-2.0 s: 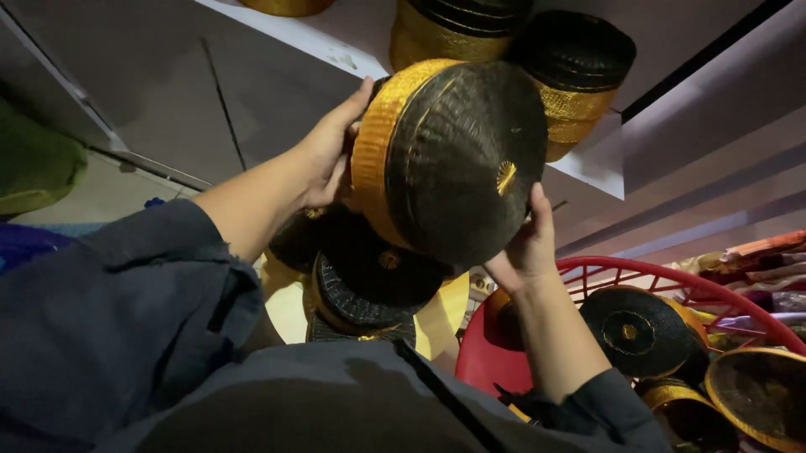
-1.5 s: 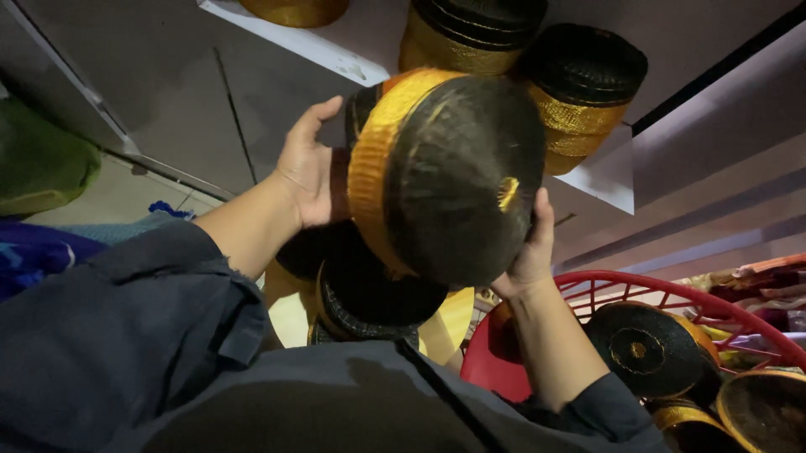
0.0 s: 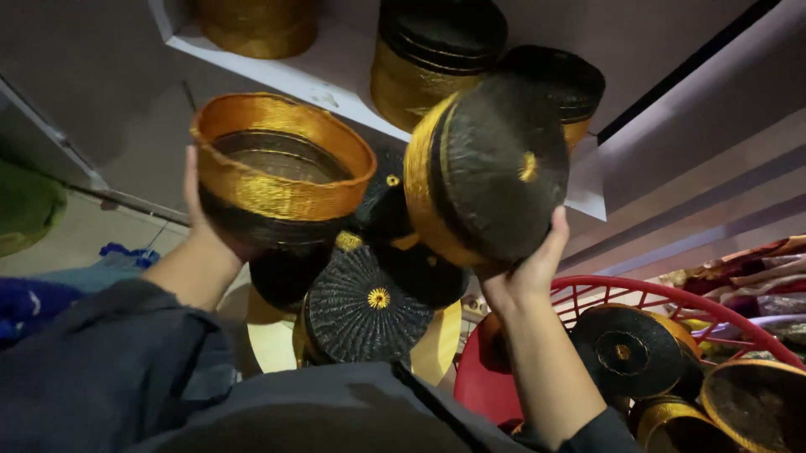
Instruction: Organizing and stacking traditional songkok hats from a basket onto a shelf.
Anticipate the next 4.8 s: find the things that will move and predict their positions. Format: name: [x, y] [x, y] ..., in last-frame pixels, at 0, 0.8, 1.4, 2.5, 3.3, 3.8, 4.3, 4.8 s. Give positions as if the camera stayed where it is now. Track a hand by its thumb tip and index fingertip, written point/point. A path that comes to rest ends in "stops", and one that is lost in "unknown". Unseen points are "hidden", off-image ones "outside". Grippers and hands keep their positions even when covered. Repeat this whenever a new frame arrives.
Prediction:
black and gold songkok hat: [489, 174] [394, 228] [385, 221] [379, 326] stops
black and gold songkok hat: [280, 170] [240, 178] [242, 154] [281, 205] [353, 237] [380, 207] [443, 217] [423, 161]
left hand: [182, 149]/[245, 130] [177, 150]/[233, 138] [187, 187]/[231, 178] [197, 155]/[262, 146] [261, 158]/[323, 178] [308, 182]/[334, 199] [397, 237]/[381, 115] [323, 65]/[387, 91]
right hand: [562, 201]/[514, 166] [457, 229]/[442, 269] [446, 234]/[435, 245] [432, 224]/[432, 165] [456, 219]/[415, 196] [481, 213]/[445, 191] [551, 175]/[477, 176] [549, 165]/[491, 148]

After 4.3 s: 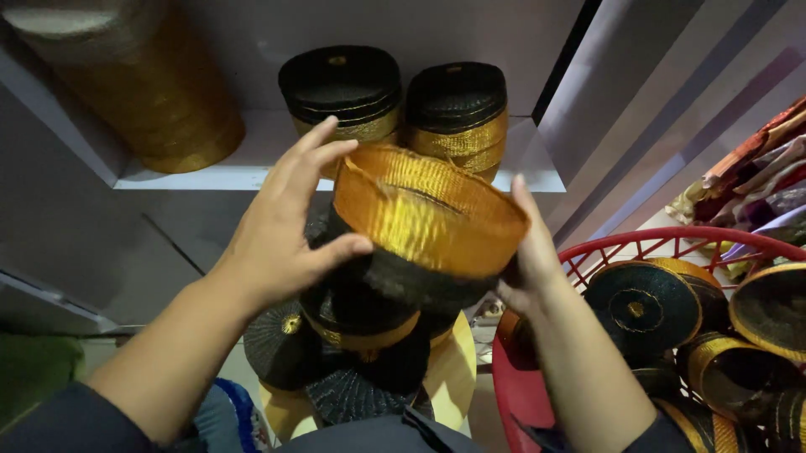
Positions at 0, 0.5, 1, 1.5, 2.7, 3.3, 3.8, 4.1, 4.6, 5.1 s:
black and gold songkok hat: [359, 308] [359, 308] [359, 308] [359, 308] [359, 308] [359, 308] [359, 268] [350, 270] [343, 226] [292, 224]
black and gold songkok hat: [426, 226] [402, 181] [413, 202] [410, 195] [503, 167] [550, 195] [485, 228] [465, 244] [500, 219] [502, 219]
left hand: [375, 241]/[351, 143] [303, 113]/[363, 128] [302, 161]/[336, 199] [344, 143]/[355, 174] [365, 122]/[379, 127] [281, 206]/[299, 218] [320, 236]/[341, 255] [325, 231]/[349, 254] [316, 195]/[338, 184] [261, 158]/[327, 168]
right hand: [522, 177]/[462, 192] [515, 167]/[468, 164] [500, 178]/[454, 195] [500, 168]/[449, 204] [583, 181]/[538, 145] [626, 217]/[561, 182] [534, 231]/[506, 221] [511, 244]/[487, 228] [563, 235]/[522, 206] [579, 241]/[525, 208]

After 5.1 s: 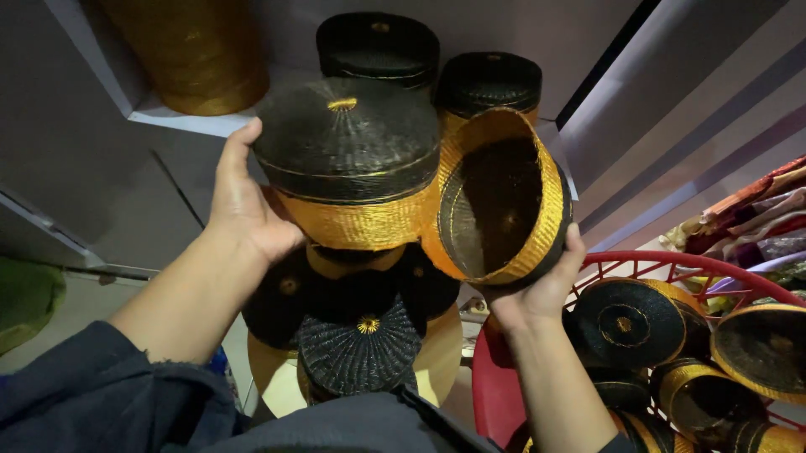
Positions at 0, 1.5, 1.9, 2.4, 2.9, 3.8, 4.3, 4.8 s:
black and gold songkok hat: [350, 164] [354, 162] [347, 167] [296, 175] [296, 112] [344, 85] [292, 103] [325, 99]
black and gold songkok hat: [499, 199] [493, 167] [518, 173] [530, 204] [543, 196] [478, 183] [488, 174] [524, 147]
left hand: [250, 117]/[319, 136] [282, 130]/[371, 153] [297, 139]/[369, 160] [277, 181]/[333, 191] [259, 194]/[313, 198] [216, 62]/[294, 69] [156, 48]/[258, 43] [225, 5]/[306, 42]
right hand: [576, 223]/[521, 189] [581, 201]/[525, 165] [582, 199]/[511, 166] [574, 231]/[520, 199] [562, 215]/[514, 190] [550, 202]/[480, 179] [555, 194]/[490, 165] [583, 180]/[515, 142]

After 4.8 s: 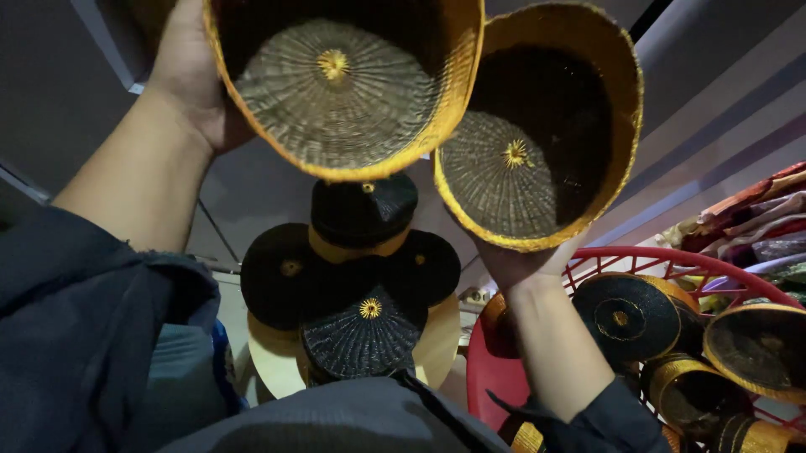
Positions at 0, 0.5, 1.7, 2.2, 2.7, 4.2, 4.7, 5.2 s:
black and gold songkok hat: [343, 65] [336, 89] [391, 136] [385, 137] [387, 139] [238, 126] [241, 138] [229, 146]
black and gold songkok hat: [539, 128] [546, 113] [469, 145] [457, 148] [459, 149] [308, 116] [305, 124] [293, 129]
left hand: outside/[310, 1] [255, 48]/[314, 59] [380, 129]/[385, 121] [407, 119]/[446, 151] [431, 159]/[457, 167] [272, 102]/[294, 98] [272, 114]/[288, 111] [258, 120]/[278, 116]
right hand: [599, 167]/[529, 123] [625, 157]/[553, 105] [524, 160]/[474, 136] [508, 157]/[460, 134] [512, 159]/[463, 137] [393, 226]/[415, 176] [362, 247]/[383, 183] [365, 238]/[396, 172]

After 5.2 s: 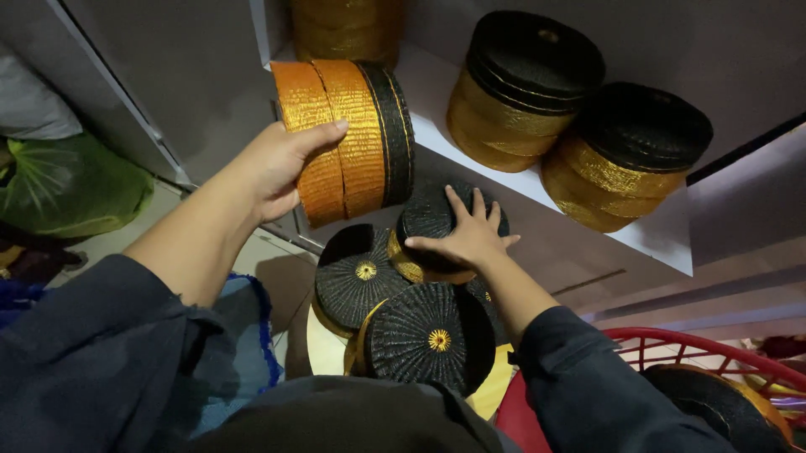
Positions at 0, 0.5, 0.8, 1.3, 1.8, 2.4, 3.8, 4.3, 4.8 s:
black and gold songkok hat: [309, 143] [320, 143] [315, 134] [325, 131] [327, 129] [343, 123] [408, 140] [363, 131] [339, 119]
black and gold songkok hat: [369, 136] [381, 135] [382, 129] [394, 127] [395, 122] [423, 118] [463, 146] [448, 139] [431, 108]
black and gold songkok hat: [443, 233] [466, 222] [501, 218] [628, 213] [675, 241] [644, 169] [554, 170] [588, 177] [591, 180]
left hand: [340, 124]/[357, 121] [351, 120]/[366, 115] [348, 112]/[364, 111] [356, 106]/[375, 107] [351, 101]/[373, 100] [363, 93]/[395, 96] [441, 130]/[468, 120] [393, 104]/[421, 103] [366, 69]/[407, 69]
right hand: [410, 249]/[451, 189] [437, 238]/[475, 176] [491, 223]/[543, 176] [687, 252]/[600, 183] [635, 240]/[591, 202] [712, 209]/[664, 149] [606, 175]/[560, 140] [670, 196]/[613, 152] [698, 213]/[625, 159]

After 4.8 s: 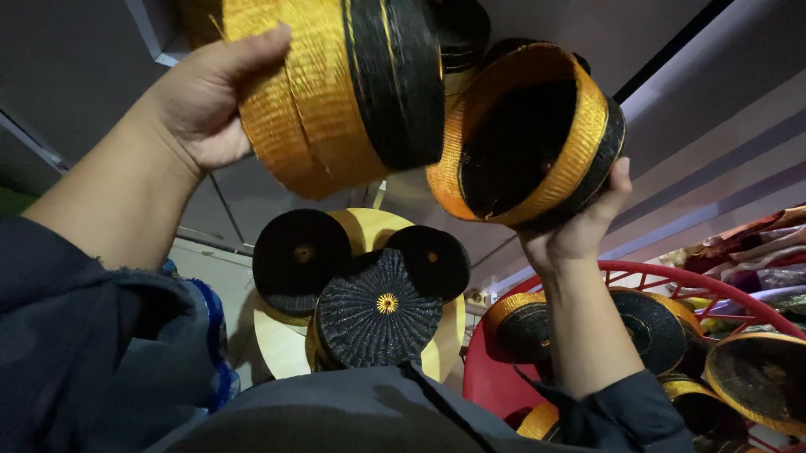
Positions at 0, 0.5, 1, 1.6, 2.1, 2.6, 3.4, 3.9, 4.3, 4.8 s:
black and gold songkok hat: [267, 101] [309, 78] [324, 95] [320, 200] [346, 207] [374, 216] [370, 213] [386, 236] [459, 184] [489, 182]
black and gold songkok hat: [365, 82] [407, 48] [415, 70] [387, 198] [414, 209] [433, 216] [441, 217] [461, 230] [514, 198] [552, 213]
black and gold songkok hat: [526, 136] [508, 159] [508, 168] [613, 62] [488, 61] [467, 61] [484, 63] [469, 90] [327, 141] [325, 124]
left hand: [288, 43]/[334, 41] outside outside/[378, 5] [380, 143]/[385, 97] [407, 109]/[410, 119] [371, 123]/[379, 124] [403, 106]/[420, 109] [396, 129]/[413, 128] [326, 149]/[342, 152] [293, 180]/[305, 185]
right hand: [629, 162]/[561, 118] [607, 188]/[533, 148] [604, 187]/[544, 142] [738, 125]/[665, 19] [647, 76]/[525, 18] [511, 160]/[480, 142] [495, 184]/[444, 166] [499, 183]/[447, 176] [540, 203]/[503, 181] [581, 217]/[541, 189]

